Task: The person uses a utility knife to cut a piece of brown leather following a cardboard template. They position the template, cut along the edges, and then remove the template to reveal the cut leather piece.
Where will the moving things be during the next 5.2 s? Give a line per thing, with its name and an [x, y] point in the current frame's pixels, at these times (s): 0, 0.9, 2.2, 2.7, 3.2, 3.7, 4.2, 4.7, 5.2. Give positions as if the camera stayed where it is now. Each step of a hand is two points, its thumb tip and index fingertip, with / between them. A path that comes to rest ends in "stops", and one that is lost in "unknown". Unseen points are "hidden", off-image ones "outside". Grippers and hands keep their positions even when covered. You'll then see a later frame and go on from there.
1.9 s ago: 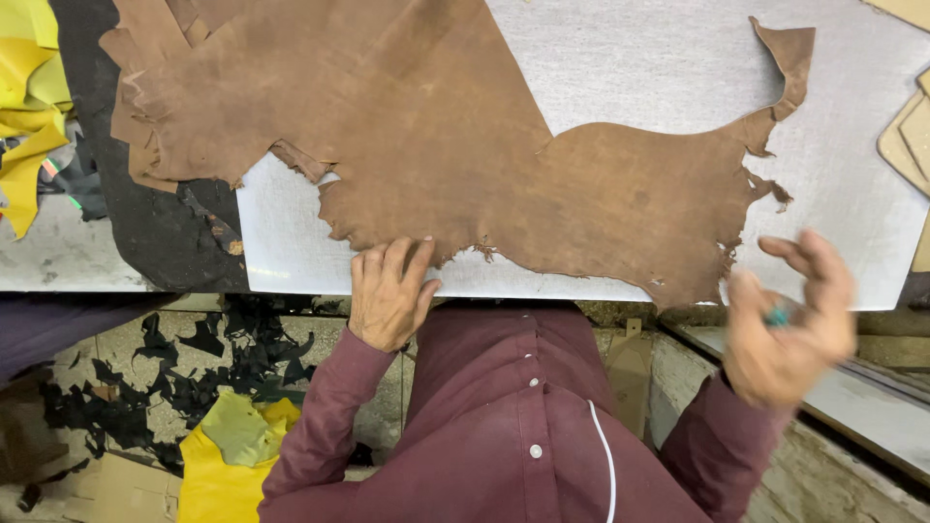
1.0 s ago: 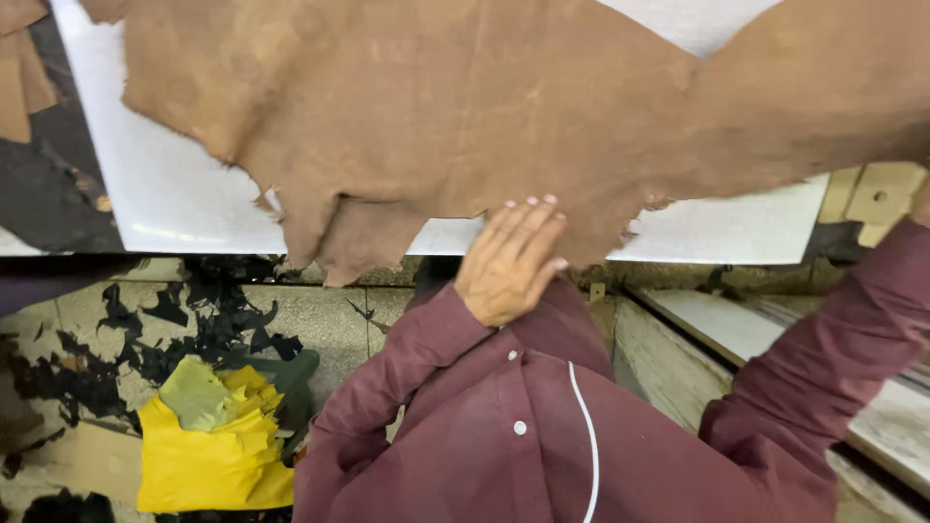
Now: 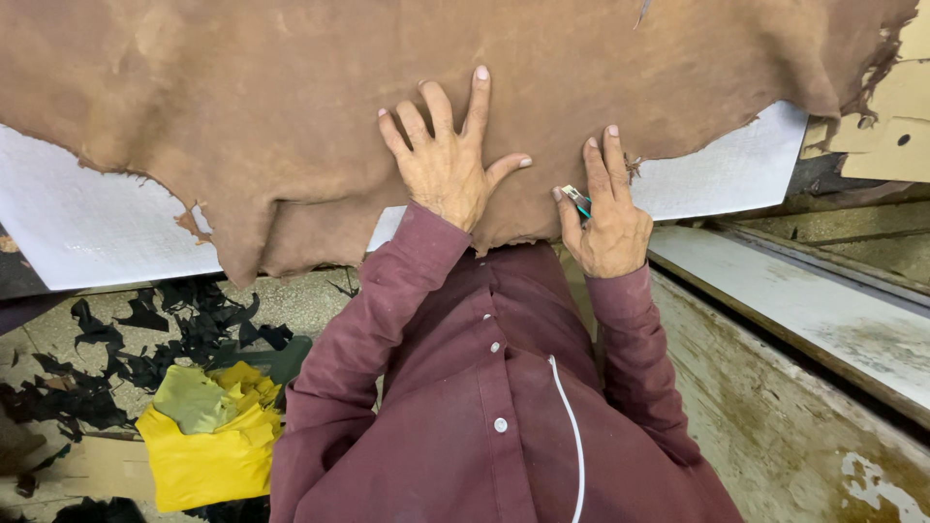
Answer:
large brown leather hide: [443, 70] [443, 70] [345, 74] [350, 75] [354, 54] [385, 64] [391, 71] [347, 45] [347, 45]
teal utility knife: [580, 203] [597, 221] [411, 261] [356, 297] [780, 110] [823, 68] [841, 101] [835, 117] [861, 120]
left hand: [524, 156]/[477, 68] [535, 115]/[450, 20] unknown
right hand: [563, 193]/[592, 143] [582, 196]/[609, 156] [385, 258]/[354, 232] [369, 283]/[339, 268] [753, 77]/[838, 59] [799, 56]/[832, 54] [842, 52]/[835, 75] [832, 68]/[826, 89] [858, 86]/[897, 67]

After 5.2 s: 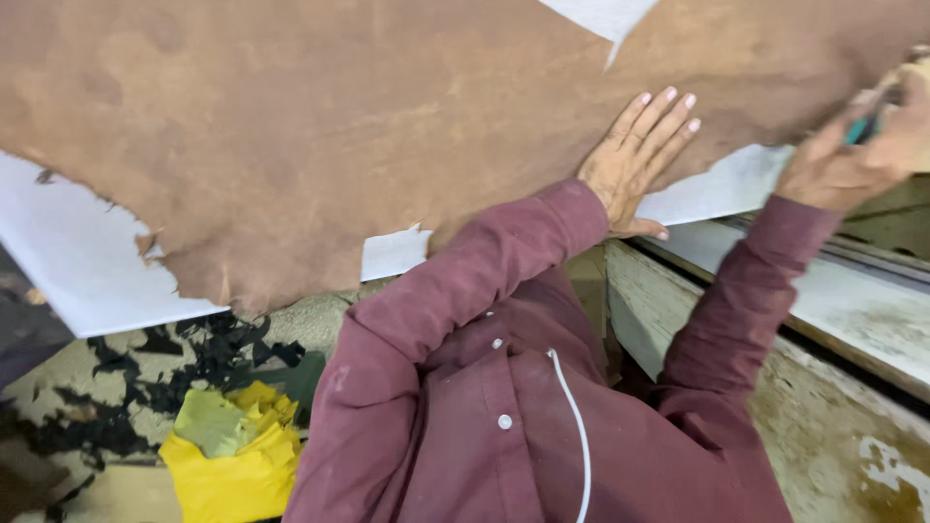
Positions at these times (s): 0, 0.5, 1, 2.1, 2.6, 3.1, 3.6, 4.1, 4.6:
long curved cardboard template: hidden outside outside outside outside [735, 203] [438, 209] [418, 220] [410, 144]
teal utility knife: [865, 123] [685, 138] [697, 129] outside [846, 54] [773, 289] [571, 298] [659, 162] [658, 200]
left hand: [665, 236]/[688, 114] [306, 116]/[200, 27] [290, 207]/[181, 137] [365, 172]/[256, 109] [392, 169]/[282, 109] [449, 291]/[391, 205] [471, 239]/[493, 210] [270, 234]/[301, 220] [314, 198]/[283, 167]
right hand: [859, 92]/[897, 72] [637, 146]/[716, 83] [643, 132]/[718, 81] outside unknown

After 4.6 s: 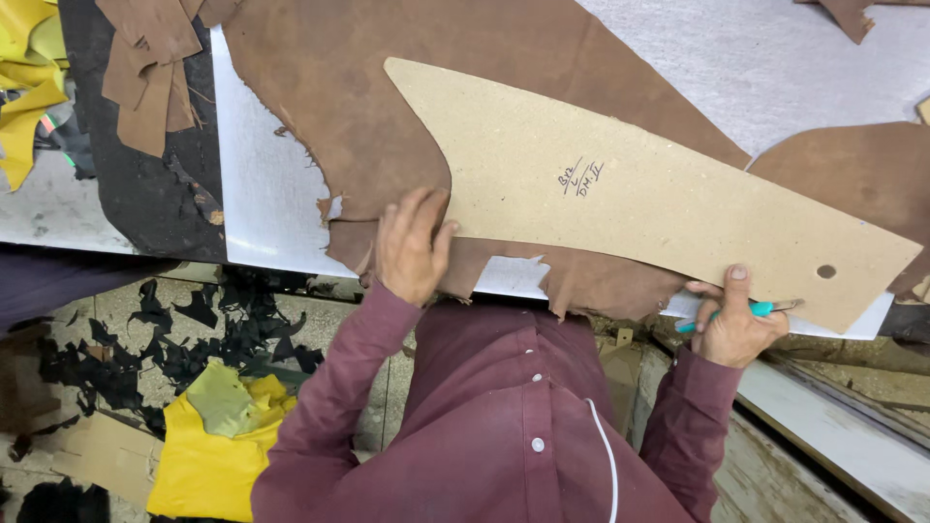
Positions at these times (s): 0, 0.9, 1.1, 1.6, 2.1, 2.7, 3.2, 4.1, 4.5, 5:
long curved cardboard template: [618, 189] [565, 186] [553, 187] [563, 183] [565, 183] [568, 181] [571, 185] [582, 177] [610, 171] [654, 224]
teal utility knife: [748, 311] [659, 348] [694, 344] [762, 338] [739, 329] [751, 320] [760, 321] [815, 304] [820, 303] hidden
left hand: [447, 219]/[435, 187] [418, 237]/[411, 211] [409, 238]/[400, 214] [413, 240]/[403, 213] [421, 240]/[410, 210] [414, 237]/[397, 209] [420, 244]/[401, 214] [448, 239]/[427, 212] [576, 319]/[584, 303] [642, 380]/[653, 373]
right hand: [740, 267]/[736, 275] [608, 308]/[666, 281] [632, 303]/[674, 278] [757, 315]/[772, 309] [734, 307]/[746, 296] [746, 296]/[760, 288] [752, 296]/[763, 287] [779, 286]/[789, 279] [783, 287]/[797, 280] [795, 280]/[809, 273]

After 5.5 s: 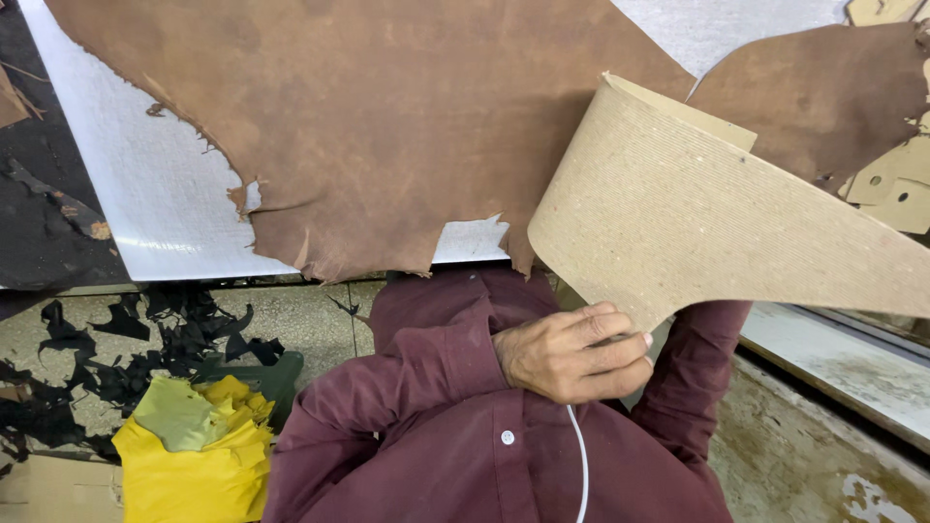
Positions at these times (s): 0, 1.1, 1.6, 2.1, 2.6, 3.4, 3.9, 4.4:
long curved cardboard template: [618, 182] [523, 122] [525, 122] [527, 125] [527, 123] [528, 121] [521, 132] [515, 136]
teal utility knife: hidden [743, 221] [745, 223] [747, 229] [748, 225] [739, 225] [712, 306] [706, 293]
left hand: [636, 360]/[645, 359] [384, 216]/[358, 196] [384, 219]/[369, 202] [379, 218]/[357, 191] [380, 217]/[364, 195] [408, 210]/[381, 197] [402, 213]/[377, 156] [381, 220]/[359, 164]
right hand: [731, 212]/[737, 207] [717, 217]/[720, 204] [717, 215]/[720, 204] [716, 218]/[722, 207] [719, 215]/[725, 205] [714, 212]/[723, 202] [692, 264]/[709, 265] [689, 247]/[707, 239]

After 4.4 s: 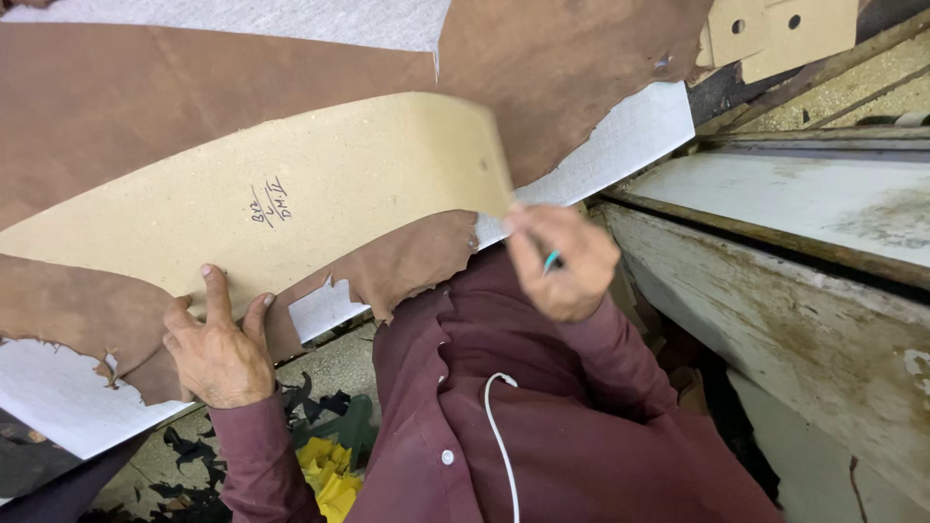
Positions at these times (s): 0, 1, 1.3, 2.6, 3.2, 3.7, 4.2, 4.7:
teal utility knife: [551, 261] [599, 150] [615, 157] [559, 197] [584, 173] [586, 176] [473, 326] [579, 200]
left hand: [271, 305]/[214, 272] [476, 159]/[456, 95] [478, 164]/[454, 100] [485, 161]/[463, 95] [276, 249]/[240, 217] [277, 244]/[239, 212] [270, 256]/[234, 217] [273, 263]/[236, 223]
right hand: [517, 219]/[522, 206] [559, 140]/[574, 142] [576, 153]/[589, 152] [532, 179]/[543, 154] [555, 163]/[565, 144] [556, 163]/[567, 151] [417, 317]/[414, 304] [552, 176]/[558, 160]

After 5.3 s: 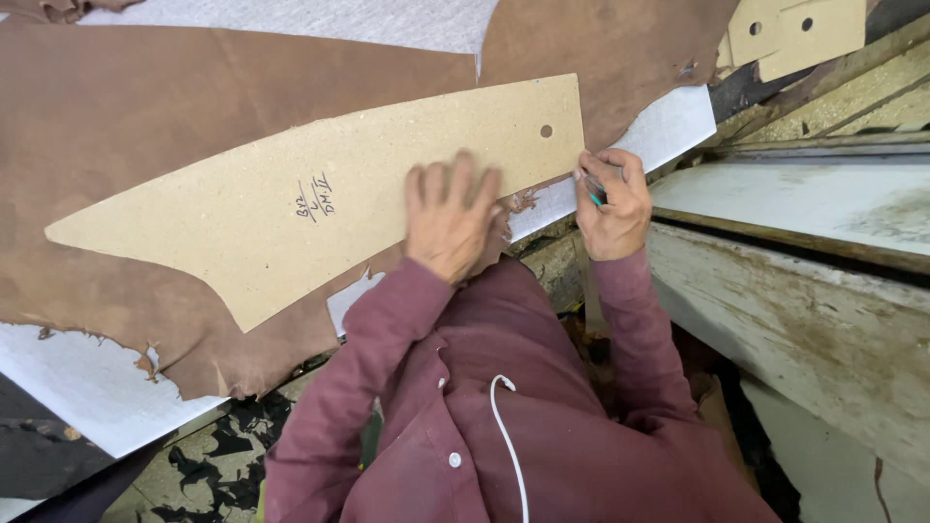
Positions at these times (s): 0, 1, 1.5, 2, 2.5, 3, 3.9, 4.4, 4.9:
teal utility knife: [594, 193] [508, 47] [514, 52] [603, 185] [603, 185] [599, 184] [504, 226] [283, 316] [335, 292]
left hand: [476, 199]/[476, 162] [525, 176]/[532, 130] [524, 177]/[533, 131] [523, 176]/[528, 130] [299, 267]/[251, 236] [295, 263]/[248, 235] [297, 351]/[219, 319] [276, 285]/[291, 192] [264, 299]/[294, 204]
right hand: [579, 175]/[586, 152] [504, 57]/[506, 36] [521, 53]/[523, 32] [581, 172]/[589, 147] [582, 168]/[585, 145] [578, 166]/[583, 143] [511, 228]/[501, 220] [303, 325]/[262, 318] [323, 321]/[290, 304]

